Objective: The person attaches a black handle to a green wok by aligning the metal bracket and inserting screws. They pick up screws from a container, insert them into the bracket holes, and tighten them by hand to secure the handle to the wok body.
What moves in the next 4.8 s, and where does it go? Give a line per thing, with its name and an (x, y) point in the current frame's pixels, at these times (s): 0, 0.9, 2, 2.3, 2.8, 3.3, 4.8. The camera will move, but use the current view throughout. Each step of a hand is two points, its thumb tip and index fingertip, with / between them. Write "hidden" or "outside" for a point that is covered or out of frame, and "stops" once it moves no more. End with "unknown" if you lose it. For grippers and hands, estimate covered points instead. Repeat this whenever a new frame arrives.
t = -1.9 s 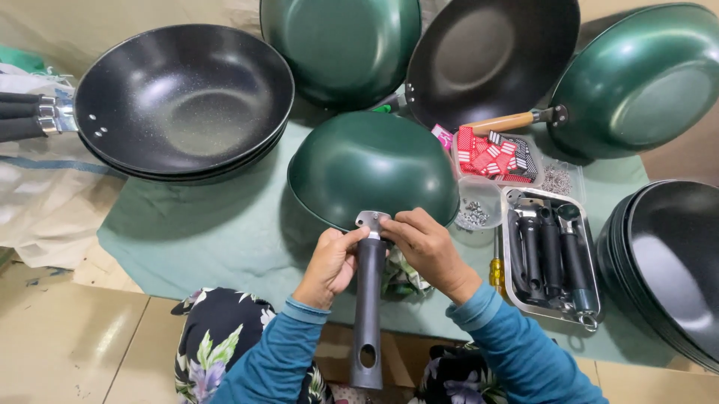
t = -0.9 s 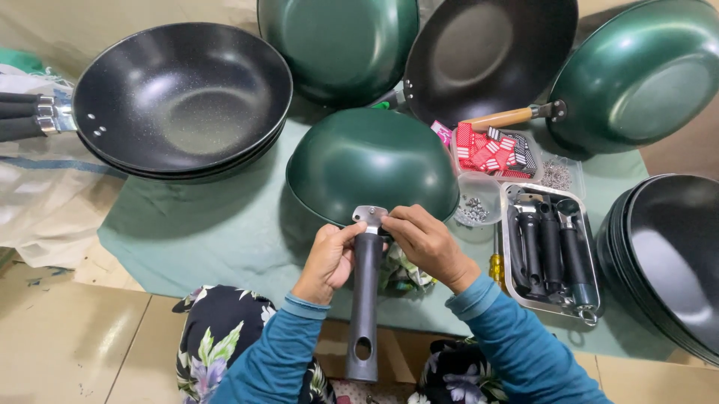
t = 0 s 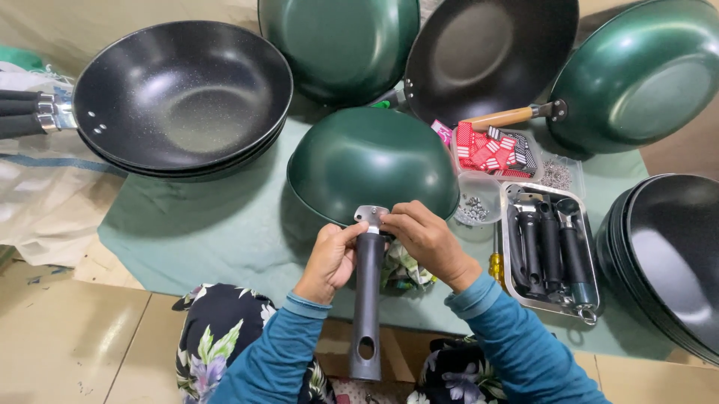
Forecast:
right hand: (384, 221)/(382, 215) (385, 222)/(388, 218) (386, 222)/(391, 218) (405, 221)/(384, 212) (414, 218)/(400, 225) (413, 216)/(391, 218) (393, 219)/(382, 214)

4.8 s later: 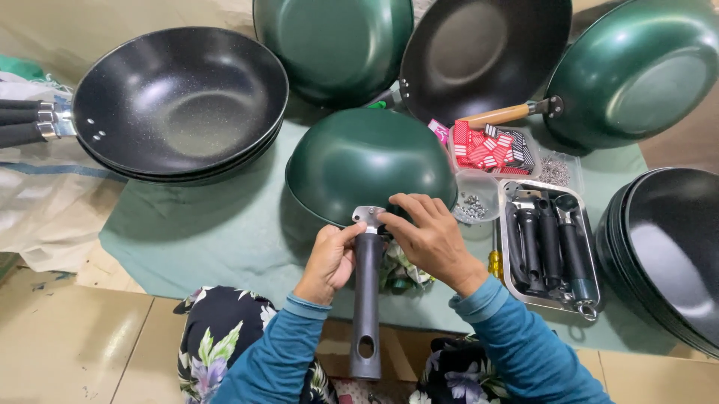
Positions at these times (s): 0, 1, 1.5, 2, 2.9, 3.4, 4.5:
green wok: (370, 166) (370, 171) (374, 178) (362, 188) (370, 193) stops
black handle with metal bracket: (366, 294) (370, 298) (372, 305) (371, 317) (374, 260) stops
left hand: (371, 224)/(370, 222) (372, 232)/(370, 221) (372, 238)/(366, 221) (365, 252)/(360, 237) (357, 272)/(336, 245) (461, 194)/(464, 191) (460, 187)/(456, 182)
right hand: (391, 220)/(379, 216) (379, 223)/(391, 231) (382, 236)/(392, 240) (378, 252)/(392, 259) (397, 239)/(409, 242) (479, 208)/(479, 206) (478, 197)/(478, 200)

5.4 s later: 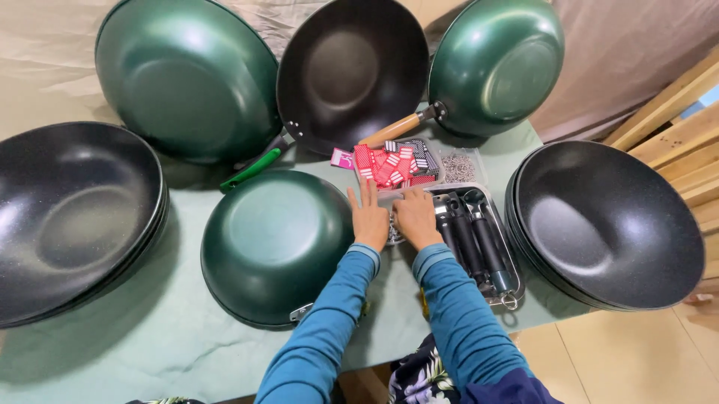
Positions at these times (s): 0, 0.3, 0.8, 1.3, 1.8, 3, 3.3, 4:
black handle with metal bracket: (301, 314) (301, 314) (301, 314) (301, 314) (301, 314) (342, 378) (349, 383) (351, 375)
left hand: (385, 214)/(380, 211) (391, 213)/(383, 207) (387, 216)/(383, 209) (379, 212)/(374, 210) (327, 257)/(330, 249) (301, 325)/(285, 322) (304, 320)/(284, 313) (305, 311)/(299, 316)
right hand: (393, 213)/(397, 210) (394, 211)/(399, 208) (398, 204)/(404, 202) (383, 194)/(383, 196) (360, 214)/(359, 217) (353, 309)/(348, 310) (363, 312)/(356, 313) (320, 322)/(322, 309)

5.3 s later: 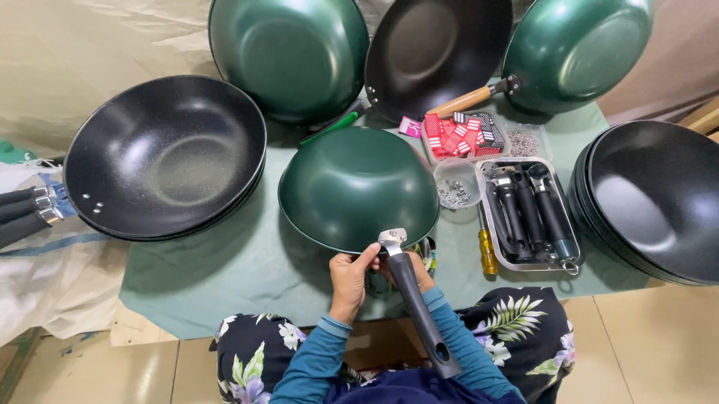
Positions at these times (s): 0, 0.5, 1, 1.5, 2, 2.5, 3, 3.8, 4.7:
green wok: (358, 189) (359, 189) (357, 188) (358, 187) (351, 177) stops
black handle with metal bracket: (418, 304) (418, 303) (417, 304) (414, 302) (412, 286) stops
left hand: (380, 246)/(376, 253) (379, 246)/(376, 251) (380, 248)/(372, 242) (379, 243)/(370, 237) (370, 228)/(364, 224) stops
right hand: (380, 260)/(392, 267) (382, 251)/(383, 257) (402, 255)/(401, 255) (447, 253)/(444, 237) (411, 216)/(403, 206) (373, 222)/(366, 216) stops

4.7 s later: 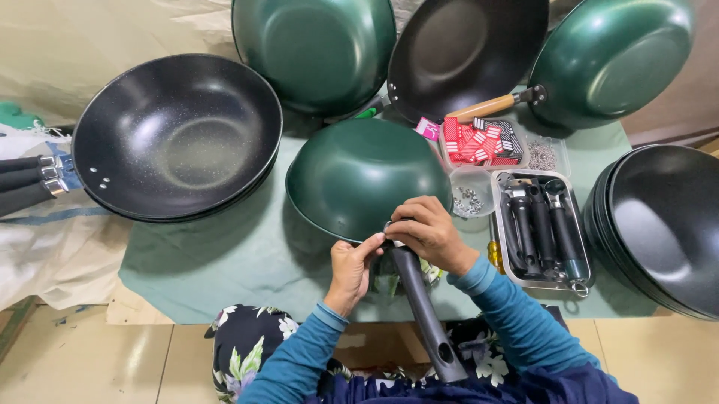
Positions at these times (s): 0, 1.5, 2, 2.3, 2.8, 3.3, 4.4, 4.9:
right hand: (387, 232)/(388, 230) (396, 230)/(387, 233) (393, 232)/(387, 234) (391, 238)/(390, 227) (418, 229)/(385, 232) (419, 228)/(388, 235) (389, 233)/(390, 233) (388, 234)/(388, 235)

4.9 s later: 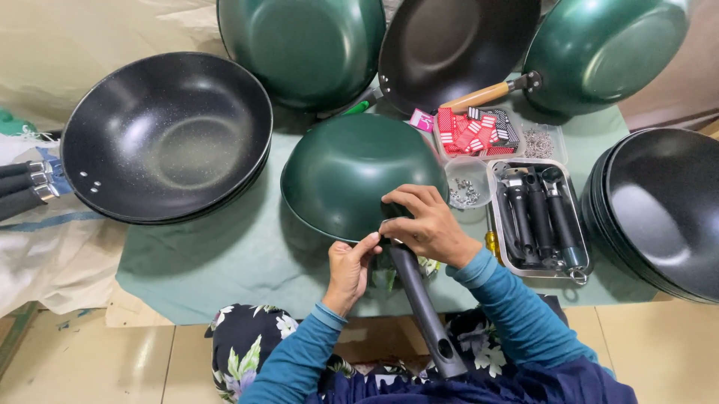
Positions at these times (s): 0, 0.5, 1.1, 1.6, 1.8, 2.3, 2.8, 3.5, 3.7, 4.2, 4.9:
right hand: (382, 229)/(382, 229) (382, 229)/(380, 232) (397, 223)/(392, 221) (389, 225)/(393, 220) (395, 222)/(391, 222) (389, 225)/(391, 217) (394, 223)/(395, 218) (394, 223)/(393, 221) (393, 223)/(396, 221) (397, 223)/(395, 221) (401, 220)/(400, 221)

